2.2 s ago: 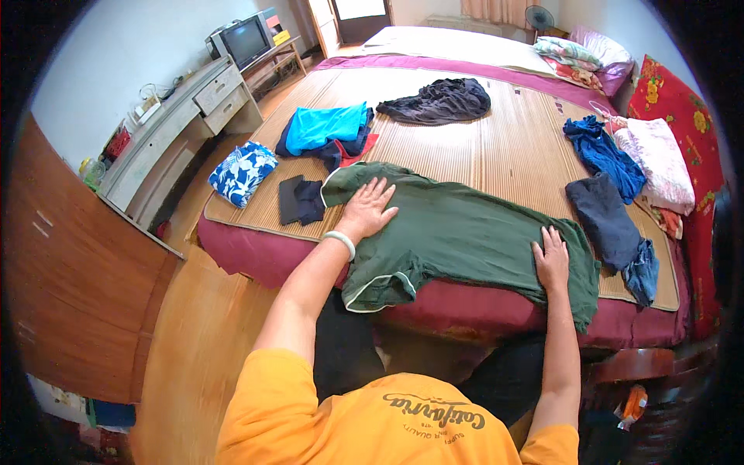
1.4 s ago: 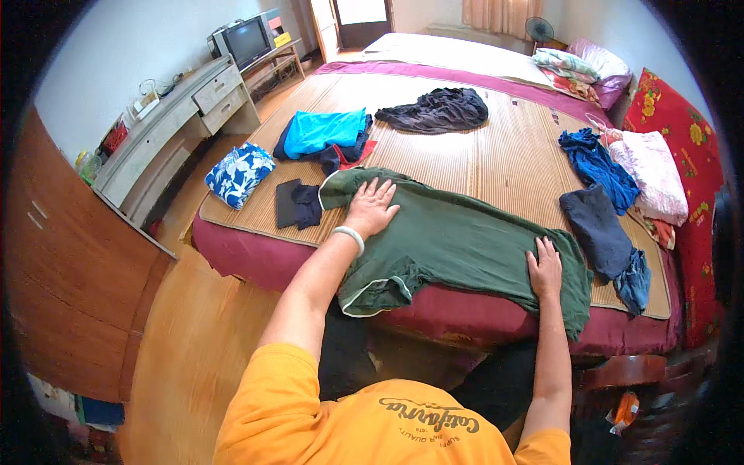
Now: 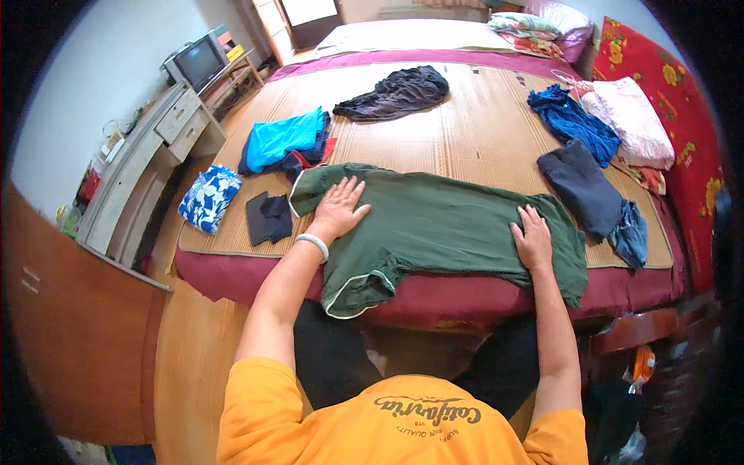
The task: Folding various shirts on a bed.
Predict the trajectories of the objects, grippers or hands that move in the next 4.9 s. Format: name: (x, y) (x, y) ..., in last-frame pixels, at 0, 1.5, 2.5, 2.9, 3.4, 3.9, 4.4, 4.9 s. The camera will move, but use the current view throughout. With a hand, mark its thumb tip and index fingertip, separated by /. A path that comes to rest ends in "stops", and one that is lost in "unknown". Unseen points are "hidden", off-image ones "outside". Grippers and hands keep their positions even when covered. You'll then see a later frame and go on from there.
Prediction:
left hand: (369, 208)/(361, 182) (349, 205)/(344, 183) (378, 301)/(373, 290) (357, 289)/(358, 288) (338, 279)/(341, 275) (372, 297)/(372, 296) (342, 267)/(343, 264) (385, 319)/(380, 317)

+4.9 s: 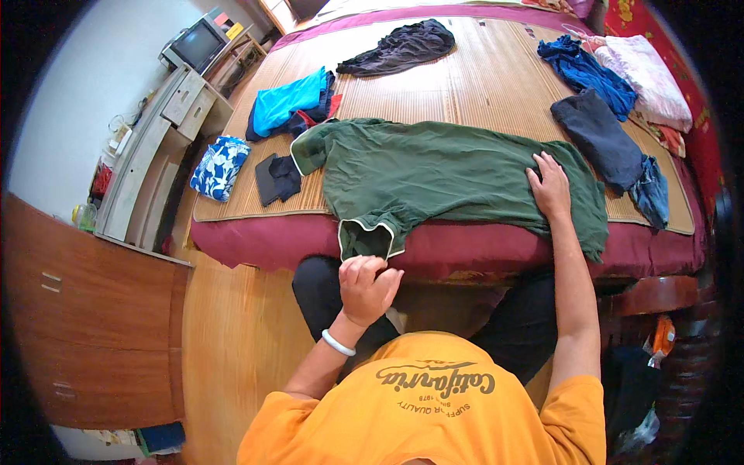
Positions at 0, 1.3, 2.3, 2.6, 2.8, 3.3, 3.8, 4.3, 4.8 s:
left hand: (397, 271)/(392, 268) (388, 284)/(386, 277) (376, 182)/(365, 156) (374, 158)/(361, 139) (420, 172)/(410, 145) (400, 150)/(381, 128) (392, 157)/(377, 134) stops

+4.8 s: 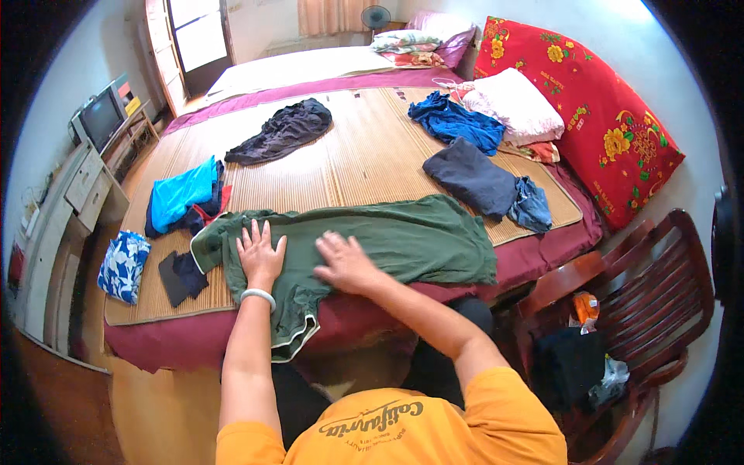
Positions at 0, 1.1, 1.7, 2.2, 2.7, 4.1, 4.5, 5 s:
dark green T-shirt with white trim: (353, 241) (346, 247) (313, 260) (301, 258) (290, 256) (292, 258) (292, 255) (296, 252)
left hand: (283, 239)/(263, 222) (311, 247)/(288, 226) (354, 296)/(351, 283) (307, 273)/(290, 261) (312, 287)/(293, 259) (307, 302)/(306, 294) (301, 263)/(298, 263) (320, 273)/(307, 269)
right hand: (321, 269)/(326, 239) (475, 249)/(493, 246) (423, 204)/(427, 194) (386, 211)/(387, 199) (340, 173)/(337, 174) (331, 228)/(338, 229) (335, 253)/(342, 249) (345, 266)/(347, 252)

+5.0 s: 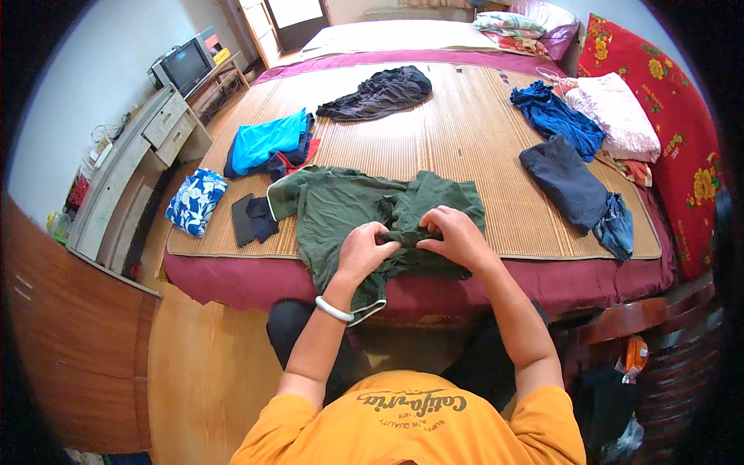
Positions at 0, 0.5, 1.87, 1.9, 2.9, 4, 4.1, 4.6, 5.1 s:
dark green T-shirt with white trim: (377, 217) (382, 227) (388, 231) (387, 231) (378, 227) stops
left hand: (396, 243)/(384, 236) (376, 211)/(364, 214) (401, 216)/(396, 213) (399, 214)/(394, 211) (379, 282)/(380, 281) (380, 187)/(382, 186) (379, 190)/(384, 189) (374, 213)/(368, 215) (372, 233)/(371, 231)
right hand: (423, 242)/(429, 228) (470, 222)/(464, 210) (457, 243)/(459, 236) (456, 244)/(458, 237) (461, 240)/(463, 232) (425, 210)/(428, 211) (408, 235)/(412, 232) (406, 238)/(414, 225) (418, 204)/(418, 207)

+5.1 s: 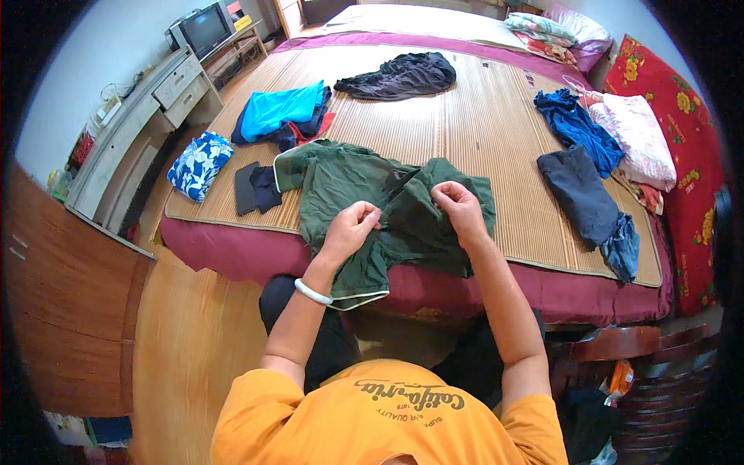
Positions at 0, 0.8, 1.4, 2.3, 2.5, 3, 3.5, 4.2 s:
left hand: (379, 216)/(379, 214) (380, 233)/(372, 221) (414, 201)/(397, 183) (391, 181)/(395, 175) (422, 182)/(419, 172) (390, 170)/(378, 169) (376, 200)/(379, 185) (383, 161)/(390, 154)
right hand: (431, 193)/(430, 196) (471, 168)/(461, 169) (459, 169)/(455, 175) (392, 241)/(398, 234) (392, 242)/(397, 237) (396, 234)/(405, 231) (462, 191)/(449, 186) (475, 178)/(467, 175)

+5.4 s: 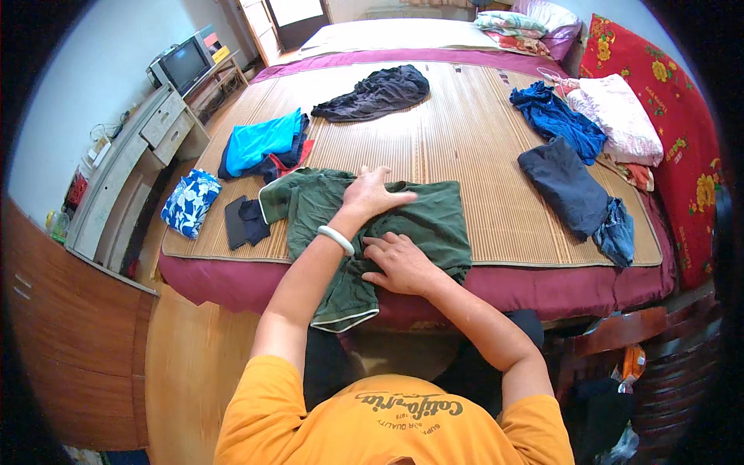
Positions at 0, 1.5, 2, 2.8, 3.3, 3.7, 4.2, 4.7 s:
left hand: (402, 190)/(381, 175) (433, 266)/(437, 235) (437, 274)/(439, 266) (460, 273)/(461, 265) (459, 247)/(459, 246) (467, 275)/(471, 270) (413, 224)/(412, 207) (386, 159)/(381, 161)
right hand: (367, 277)/(369, 253) (462, 182)/(463, 191) (466, 177)/(471, 186) (467, 183)/(472, 187) (461, 188)/(469, 182) (468, 186)/(473, 181) (472, 194)/(478, 186) (469, 194)/(477, 188)

